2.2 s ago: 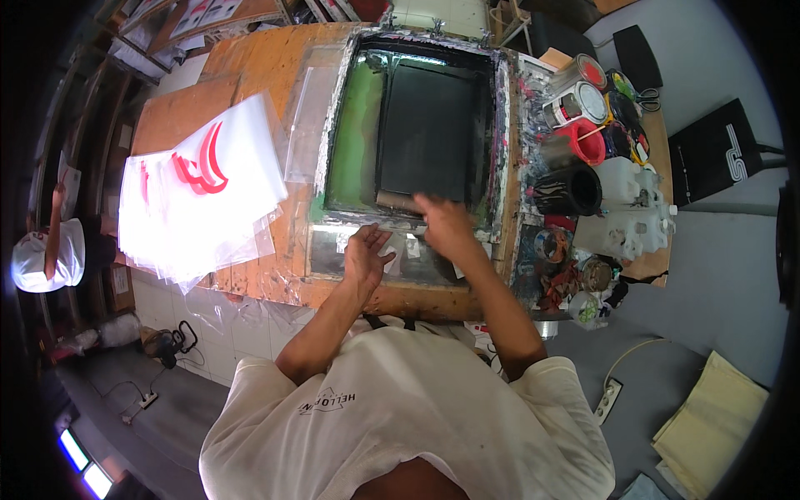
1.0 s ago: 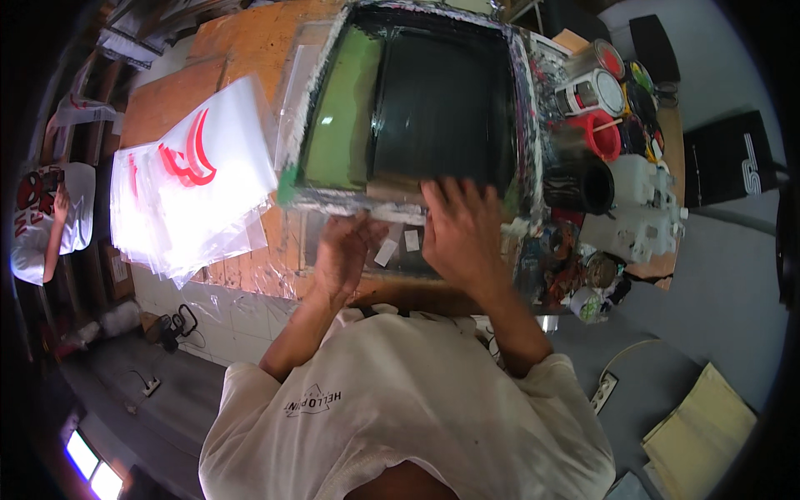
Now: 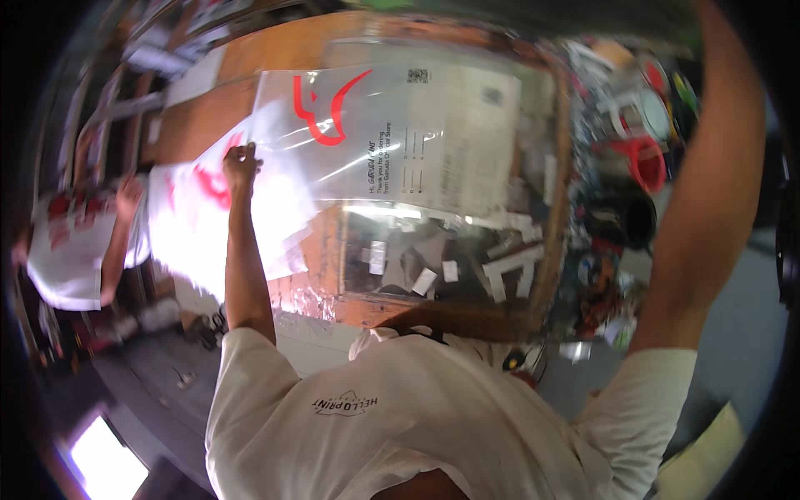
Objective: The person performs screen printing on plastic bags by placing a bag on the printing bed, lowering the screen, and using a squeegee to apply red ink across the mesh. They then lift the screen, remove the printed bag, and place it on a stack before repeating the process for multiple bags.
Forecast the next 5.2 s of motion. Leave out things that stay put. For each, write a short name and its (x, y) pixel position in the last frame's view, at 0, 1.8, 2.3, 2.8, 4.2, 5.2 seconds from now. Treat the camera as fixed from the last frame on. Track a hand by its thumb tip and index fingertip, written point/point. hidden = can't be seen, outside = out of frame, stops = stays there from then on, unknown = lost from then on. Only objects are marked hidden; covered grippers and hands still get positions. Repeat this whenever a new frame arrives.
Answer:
wooden squeegee: hidden hidden hidden hidden (463, 232) (479, 109)
hinged screen printing frame: (525, 10) hidden hidden hidden (454, 143) (454, 140)
clear plastic bag with red logo: (225, 206) (446, 140) (441, 143) (433, 145) hidden hidden
left hand: (254, 142)/(251, 150) (460, 194)/(445, 155) (456, 205)/(449, 166) (458, 205)/(448, 166) (413, 251)/(418, 248) (408, 259)/(414, 256)

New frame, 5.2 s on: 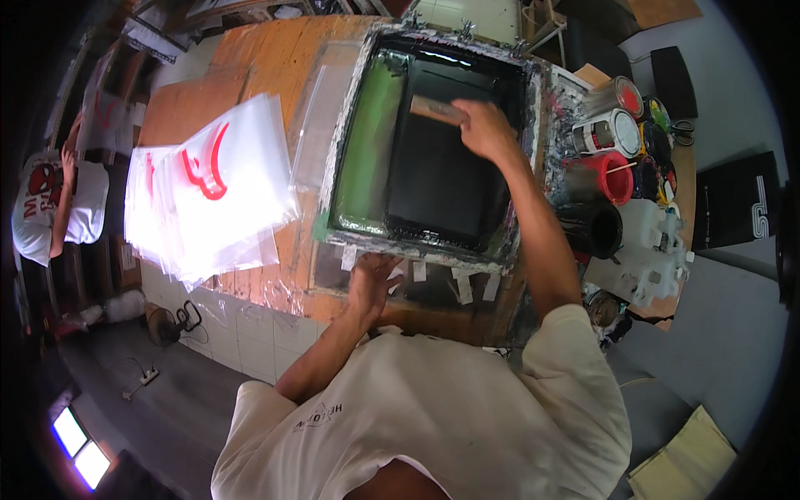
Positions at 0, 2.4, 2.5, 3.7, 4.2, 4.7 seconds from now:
hinged screen printing frame: (429, 145) outside outside hidden hidden hidden
clear plastic bag with red logo: hidden (226, 159) (215, 164) (169, 131) hidden hidden
clear plastic bag with red logo: (225, 185) (225, 185) (225, 185) (398, 135) stops
left hand: (377, 258)/(383, 255) (178, 166)/(164, 168) (178, 166)/(164, 167) (454, 190)/(456, 155) (430, 205)/(422, 170) (431, 205)/(428, 172)
right hand: (464, 124)/(451, 102) outside outside unknown

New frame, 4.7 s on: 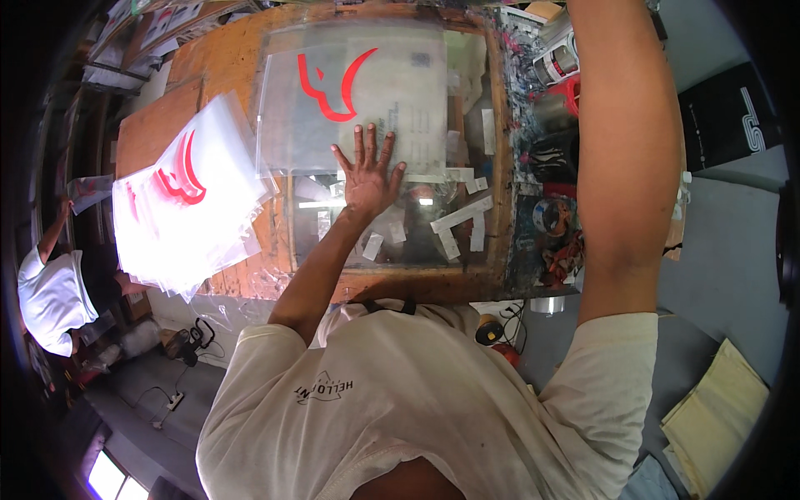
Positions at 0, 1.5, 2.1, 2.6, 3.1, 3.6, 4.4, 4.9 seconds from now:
wooden squeegee: hidden (409, 53) (403, 171) hidden hidden hidden hidden hidden
hinged screen printing frame: hidden (393, 103) (377, 87) outside outside outside outside outside
clear plastic bag with red logo: (354, 102) hidden hidden (346, 102) (262, 121) (122, 158) (122, 158) hidden
clear plastic bag with red logo: (200, 187) (200, 187) (200, 187) (200, 187) (200, 187) (207, 192) (331, 113) (359, 101)
left hand: (400, 165)/(390, 132) (350, 226)/(355, 220) (325, 207)/(340, 202) (248, 127)/(237, 137) (190, 152)/(188, 161) (302, 196)/(281, 185) (383, 138)/(368, 105) (397, 162)/(383, 128)

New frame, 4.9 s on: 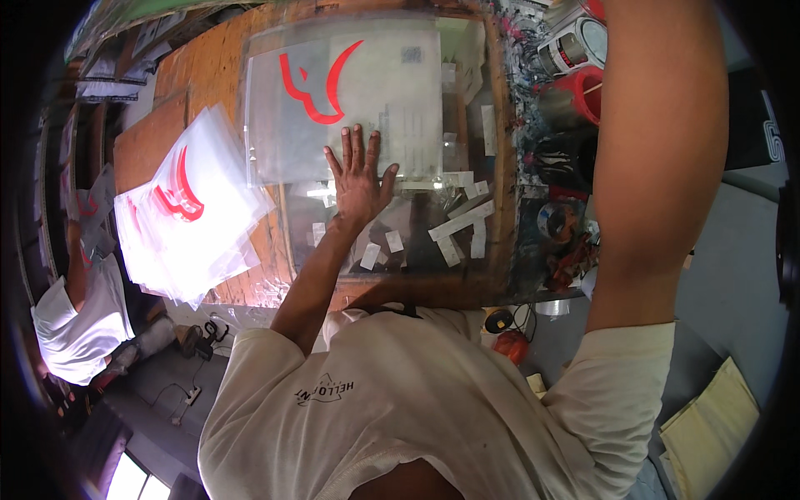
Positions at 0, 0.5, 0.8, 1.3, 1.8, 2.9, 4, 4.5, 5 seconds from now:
wooden squeegee: hidden hidden (333, 76) (405, 19) (394, 161) (403, 45) hidden hidden hidden
hinged screen printing frame: (367, 5) (346, 51) (337, 76) (379, 98) (367, 103) (378, 103) hidden hidden outside
clear plastic bag with red logo: (345, 106) (342, 108) (332, 171) hidden hidden hidden (345, 118) (258, 129) (162, 153)
left hand: (392, 166)/(374, 132) (392, 172)/(376, 138) (354, 208)/(329, 165) (349, 225)/(357, 230) (351, 233)/(360, 224) (355, 234)/(361, 230) (249, 138)/(234, 150) (171, 164)/(164, 166) (304, 221)/(285, 207)

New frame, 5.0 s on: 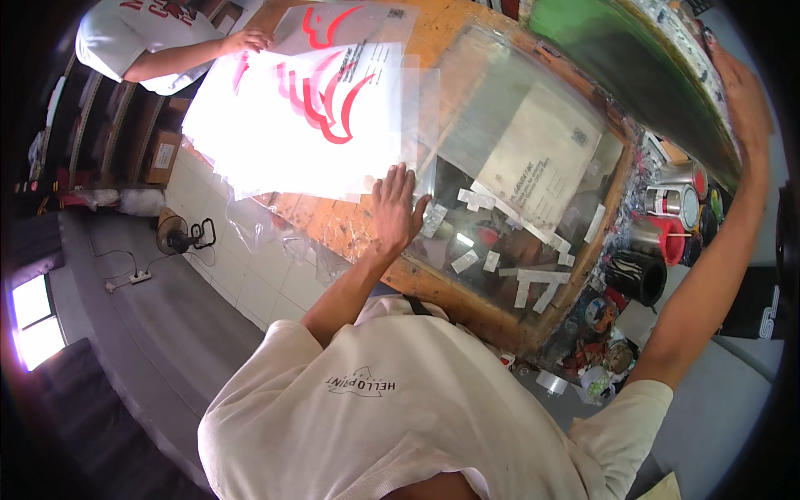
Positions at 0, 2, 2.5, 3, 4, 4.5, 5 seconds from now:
wooden squeegee: hidden hidden (539, 222) (518, 232) (547, 231) hidden hidden
hinged screen printing frame: (638, 69) outside (561, 160) (543, 152) (567, 154) (661, 76) hidden
clear plastic bag with red logo: (350, 125) (551, 151) hidden hidden hidden (556, 140) (487, 103)
left hand: (420, 195)/(413, 172) (512, 205)/(520, 173) (469, 215)/(479, 212) (457, 224)/(464, 226) (477, 217)/(483, 210) (434, 76)/(424, 80) (375, 56)/(367, 66)
right hand: (707, 44)/(708, 51) (698, 23)/(707, 71) (533, 222)/(543, 206) (511, 244)/(512, 218) (541, 250)/(553, 225) (688, 71)/(697, 126) unknown

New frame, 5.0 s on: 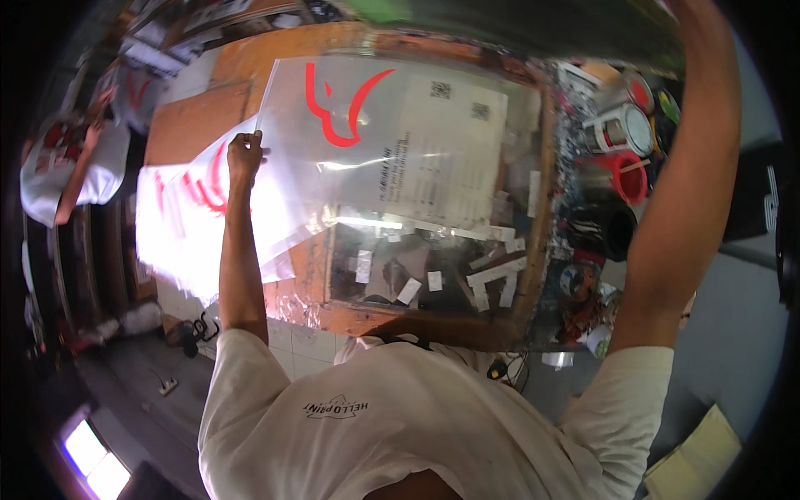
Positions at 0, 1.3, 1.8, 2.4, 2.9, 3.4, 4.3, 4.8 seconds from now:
wooden squeegee: hidden hidden hidden hidden (488, 110) (456, 188) (456, 159) (451, 194)
hinged screen printing frame: hidden (556, 76) (525, 72) (478, 69) (444, 148) (437, 146) (441, 146) (433, 155)
clear plastic bag with red logo: (356, 137) (255, 99) stops
clear plastic bag with red logo: (225, 203) (396, 151) (419, 146) (411, 154) hidden hidden hidden hidden
left hand: (255, 131)/(254, 141) (450, 169)/(448, 136) (441, 210)/(431, 175) (442, 225)/(426, 180) (390, 256)/(395, 261) (392, 261)/(400, 263) (390, 265)/(401, 259) (392, 269)/(396, 262)

